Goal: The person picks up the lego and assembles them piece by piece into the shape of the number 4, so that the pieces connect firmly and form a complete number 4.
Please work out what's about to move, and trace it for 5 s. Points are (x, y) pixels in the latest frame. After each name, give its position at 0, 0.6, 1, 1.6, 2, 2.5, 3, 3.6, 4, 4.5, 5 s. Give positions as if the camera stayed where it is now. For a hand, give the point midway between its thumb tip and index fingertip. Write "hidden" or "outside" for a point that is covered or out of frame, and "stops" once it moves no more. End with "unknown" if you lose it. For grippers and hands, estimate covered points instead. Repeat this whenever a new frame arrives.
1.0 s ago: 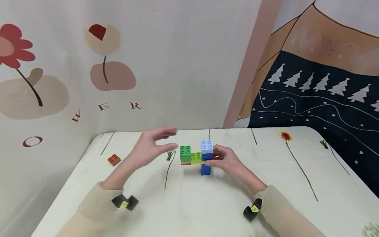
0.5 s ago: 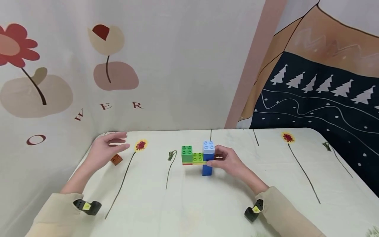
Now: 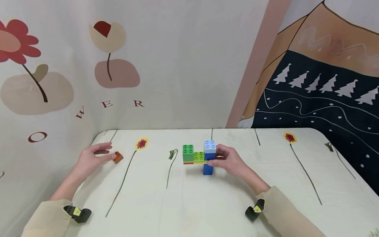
brown lego brick: (117, 157) (117, 157) (117, 157) (125, 151) (145, 148) (171, 145) (186, 145) stops
left hand: (107, 149) (111, 154) (112, 156) (121, 150) (140, 147) (167, 145) (183, 146) stops

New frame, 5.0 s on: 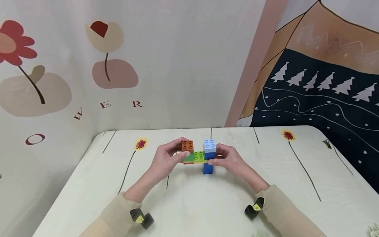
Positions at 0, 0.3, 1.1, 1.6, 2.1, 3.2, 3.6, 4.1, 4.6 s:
brown lego brick: (188, 146) (187, 146) (188, 147) (188, 142) (189, 132) (191, 132) (191, 133) (191, 135) (192, 136)
multicolored lego number 4 assembly: (202, 158) (202, 158) (202, 158) (202, 155) (202, 151) stops
left hand: (184, 147) (183, 147) (180, 153) (180, 150) (181, 143) (184, 144) (184, 145) stops
right hand: (203, 157) (203, 157) (203, 157) (204, 154) (207, 147) stops

